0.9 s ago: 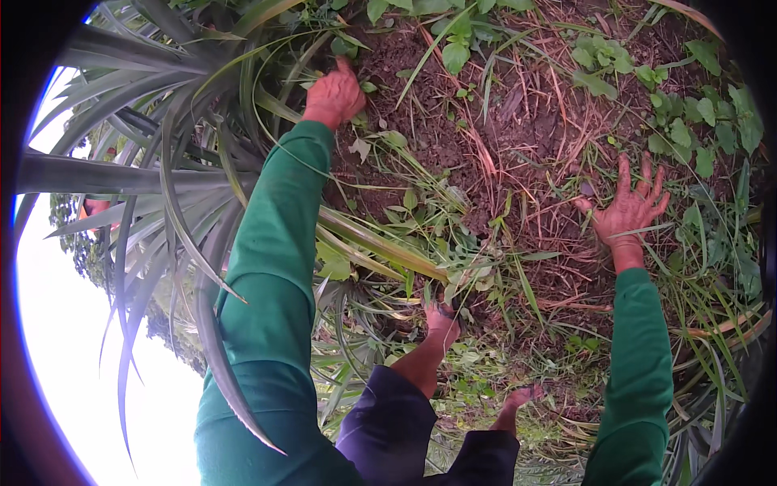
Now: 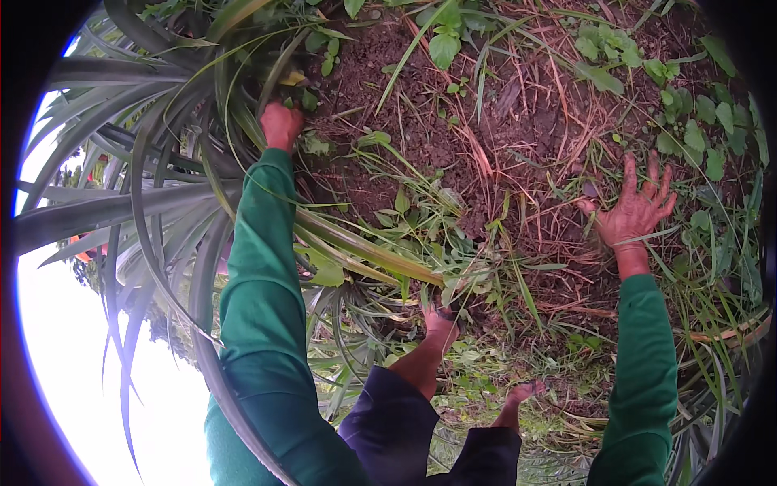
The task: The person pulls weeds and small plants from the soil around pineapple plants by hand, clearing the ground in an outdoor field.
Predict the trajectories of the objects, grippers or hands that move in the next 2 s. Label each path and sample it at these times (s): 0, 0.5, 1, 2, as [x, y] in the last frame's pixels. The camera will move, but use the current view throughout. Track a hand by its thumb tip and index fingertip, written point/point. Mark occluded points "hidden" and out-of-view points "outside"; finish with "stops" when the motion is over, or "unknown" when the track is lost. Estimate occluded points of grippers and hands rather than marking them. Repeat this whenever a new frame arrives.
broad-leaved green weed: [446, 29] [446, 29] [446, 29] outside
left hand: [299, 106]/[280, 101] [309, 92]/[301, 87] [352, 30]/[351, 23] [485, 24]/[494, 13]

